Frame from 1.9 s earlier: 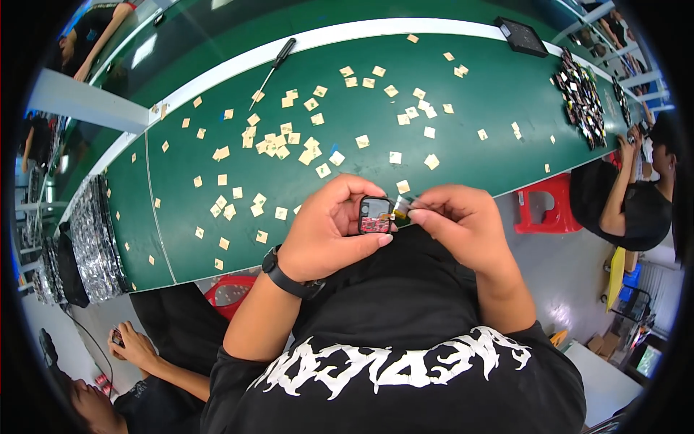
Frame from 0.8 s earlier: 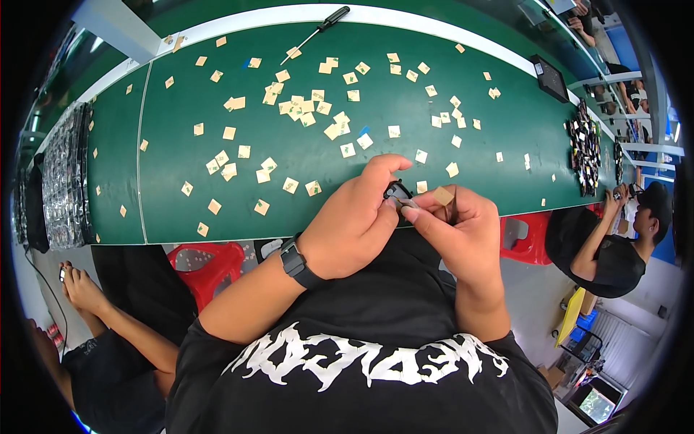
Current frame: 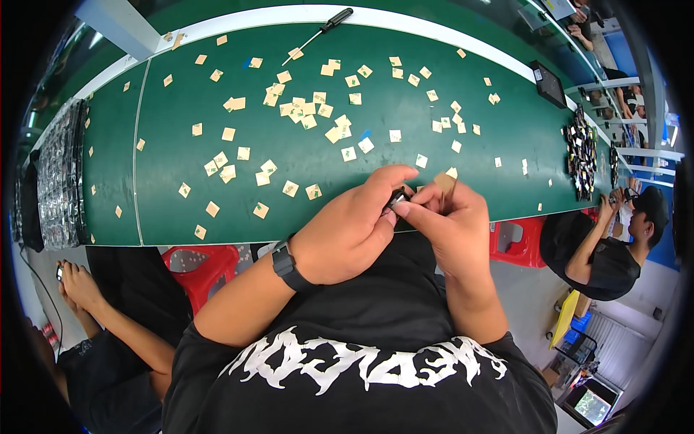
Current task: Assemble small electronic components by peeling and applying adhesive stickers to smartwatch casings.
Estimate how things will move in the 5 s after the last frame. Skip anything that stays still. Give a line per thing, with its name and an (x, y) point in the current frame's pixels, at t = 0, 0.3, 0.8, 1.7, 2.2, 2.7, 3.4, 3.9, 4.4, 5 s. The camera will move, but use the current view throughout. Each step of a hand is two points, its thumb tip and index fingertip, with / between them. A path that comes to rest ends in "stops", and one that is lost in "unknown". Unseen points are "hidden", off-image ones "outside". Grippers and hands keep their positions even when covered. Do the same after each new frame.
black smartwatch casing with battery: (398, 200) (397, 199) (369, 183) (106, 183) (101, 196) (101, 196) (101, 196) hidden hidden hidden
black smartwatch casing with battery: hidden hidden hidden hidden hidden hidden hidden (452, 206) (342, 188) (337, 185)
black smartwatch casing with battery: hidden hidden hidden hidden hidden hidden hidden (499, 216) (447, 201) (421, 198)
metal tweezers: (448, 197) (433, 182) (487, 191) hidden hidden hidden hidden (447, 270) (415, 259) (401, 255)
left hand: (387, 214)/(409, 170) (385, 212)/(411, 171) (368, 179)/(374, 145) (113, 175)/(96, 167) outside/(145, 331) outside/(595, 226) (345, 235)/(348, 181) (447, 160)/(477, 171) (346, 212)/(344, 146) (329, 205)/(347, 149)
right hand: (400, 207)/(411, 199) (392, 203)/(411, 189) (481, 188)/(476, 194) (567, 173)/(570, 162) (567, 171)/(572, 158) (567, 170)/(568, 164) (567, 172)/(572, 170) (469, 243)/(476, 249) (436, 229)/(440, 236) (420, 231)/(420, 227)

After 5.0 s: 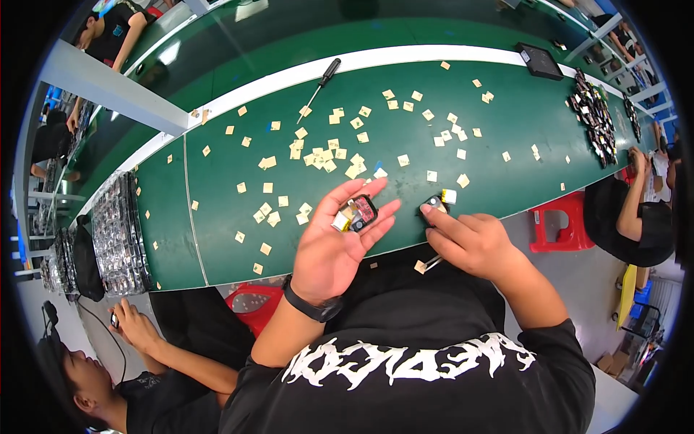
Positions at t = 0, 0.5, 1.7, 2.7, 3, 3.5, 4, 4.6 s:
black smartwatch casing with battery: (359, 213) (366, 224) (366, 218) (366, 225) (371, 225) (359, 237) (356, 228) (355, 224)
metal tweezers: (432, 263) (425, 227) (382, 220) (385, 223) (388, 225) (380, 226) (382, 235) (417, 208)
left hand: (355, 229)/(362, 182) (368, 233)/(375, 205) (366, 228)/(369, 192) (363, 235)/(370, 196) (363, 232)/(374, 191) (351, 235)/(367, 200) (348, 235)/(356, 208) (354, 229)/(362, 207)
right hand: (445, 238)/(444, 234) (423, 234)/(429, 217) (403, 233)/(397, 219) (397, 228)/(397, 222) (401, 231)/(400, 225) (393, 232)/(394, 223) (391, 235)/(376, 224) (385, 225)/(380, 221)

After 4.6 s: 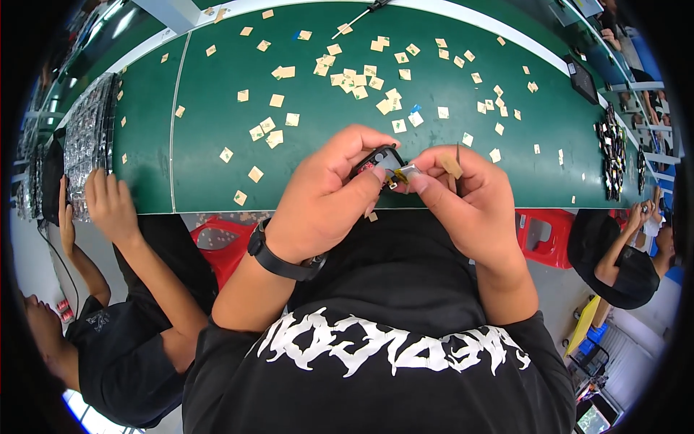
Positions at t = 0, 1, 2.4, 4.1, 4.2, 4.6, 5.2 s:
black smartwatch casing with battery: (380, 167) (363, 146) (397, 201) (152, 128) (150, 128) (196, 111) hidden
black smartwatch casing with battery: (464, 173) (464, 173) (464, 173) (462, 187) (461, 189) (451, 187) (445, 183)
metal tweezers: (458, 168) (445, 153) (399, 289) (489, 212) (490, 214) (511, 211) (497, 200)
left hand: (377, 173)/(391, 150) (373, 177)/(392, 145) (355, 243)/(420, 181) (150, 116)/(132, 108) (161, 110)/(139, 99) (459, 195)/(469, 168) (457, 193)/(461, 166)
right hand: (415, 177)/(410, 171) (392, 163)/(407, 150) (414, 249)/(403, 224) (465, 206)/(490, 175) (465, 210)/(490, 178) (489, 225)/(509, 190) (498, 211)/(502, 206)

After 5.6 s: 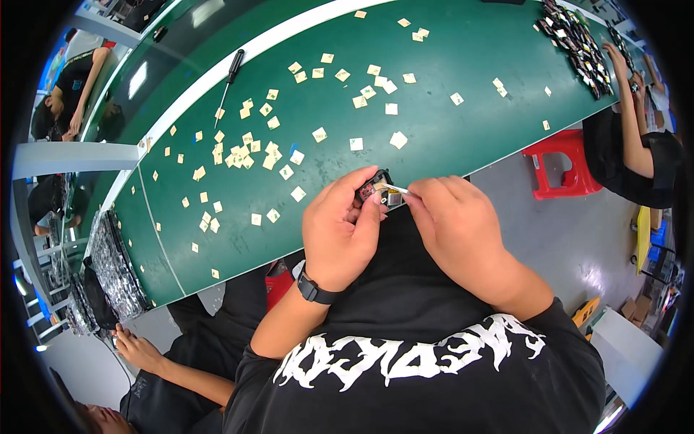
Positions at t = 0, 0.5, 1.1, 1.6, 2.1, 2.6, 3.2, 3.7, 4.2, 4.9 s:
black smartwatch casing with battery: (375, 190) (366, 188) (364, 188) (366, 188) (370, 200) (373, 199) (372, 217) (351, 202) (313, 208) (146, 250)
metal tweezers: (396, 189) (423, 191) (423, 186) (421, 184) (423, 162) (416, 169) (428, 199) (381, 270) (328, 259) (467, 129)
left hand: (375, 198)/(371, 170) (367, 194)/(366, 169) (366, 191)/(362, 173) (370, 200)/(368, 174) (369, 213)/(375, 183) (375, 208)/(379, 171) (354, 234)/(376, 182) (322, 234)/(343, 169) (302, 233)/(317, 178) (144, 253)/(142, 247)
right hand: (416, 200)/(420, 196) (405, 203)/(408, 191) (397, 201)/(394, 189) (386, 195)/(383, 190) (380, 195)/(401, 180) (380, 191)/(385, 192) (391, 218)/(392, 205) (373, 233)/(355, 220) (334, 229)/(324, 225) unknown

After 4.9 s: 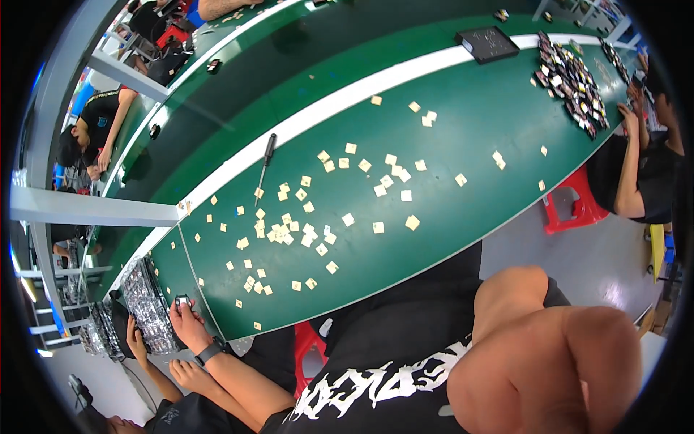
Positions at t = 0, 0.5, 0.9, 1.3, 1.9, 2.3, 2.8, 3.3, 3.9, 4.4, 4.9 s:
black smartwatch casing with battery: (183, 303) (184, 316) (186, 318) (186, 318) (186, 318) (186, 318) (186, 318) (186, 318) (186, 318) hidden hidden
black smartwatch casing with battery: (501, 15) (501, 15) (501, 15) (479, 15) (436, 3) (317, 267) (327, 271) (311, 268) stops
metal tweezers: (461, 212) (514, 138) (511, 51) hidden hidden hidden hidden (385, 226) (379, 239) stops
left hand: (182, 306)/(178, 299) (181, 311)/(183, 318) (206, 303)/(193, 304) (348, 281)/(324, 268) (358, 276)/(335, 264) (354, 275)/(326, 239) (338, 265)/(341, 238) (337, 263)/(334, 237) (328, 261)/(336, 235) stops
right hand: (599, 415)/(595, 406) (493, 139)/(489, 133) (513, 62)/(515, 59) (494, 22)/(478, 10) (449, 17)/(437, 2) (360, 258)/(332, 236) (355, 267)/(345, 242) (360, 238)/(359, 233) (361, 250)/(356, 242) (355, 250)/(355, 249) (356, 251)/(355, 252)

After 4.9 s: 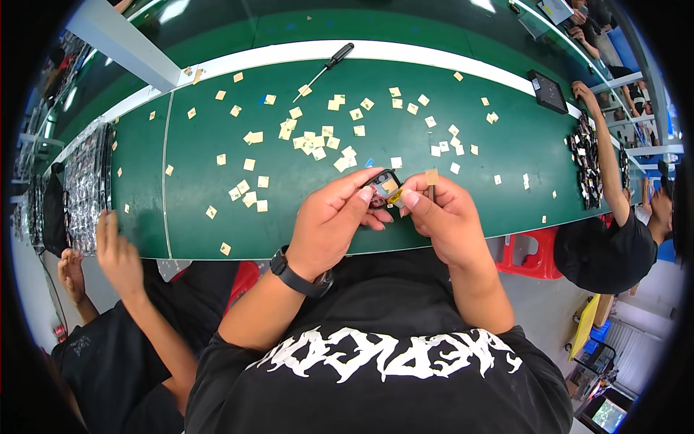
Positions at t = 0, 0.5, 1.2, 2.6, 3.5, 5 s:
black smartwatch casing with battery: (383, 189) (382, 192) (386, 207) hidden (401, 236) (441, 214)
metal tweezers: (433, 190) (435, 189) hidden (597, 209) (590, 220) (465, 240)
left hand: (367, 193)/(381, 171) (369, 196)/(382, 171) (355, 204)/(364, 187) (390, 240)/(391, 212) (393, 233)/(397, 212) (423, 218)/(426, 194)
right hand: (409, 195)/(402, 196) (409, 194)/(403, 192) (388, 203)/(381, 209) (595, 202)/(593, 209) (593, 204)/(595, 205) (459, 238)/(462, 248)

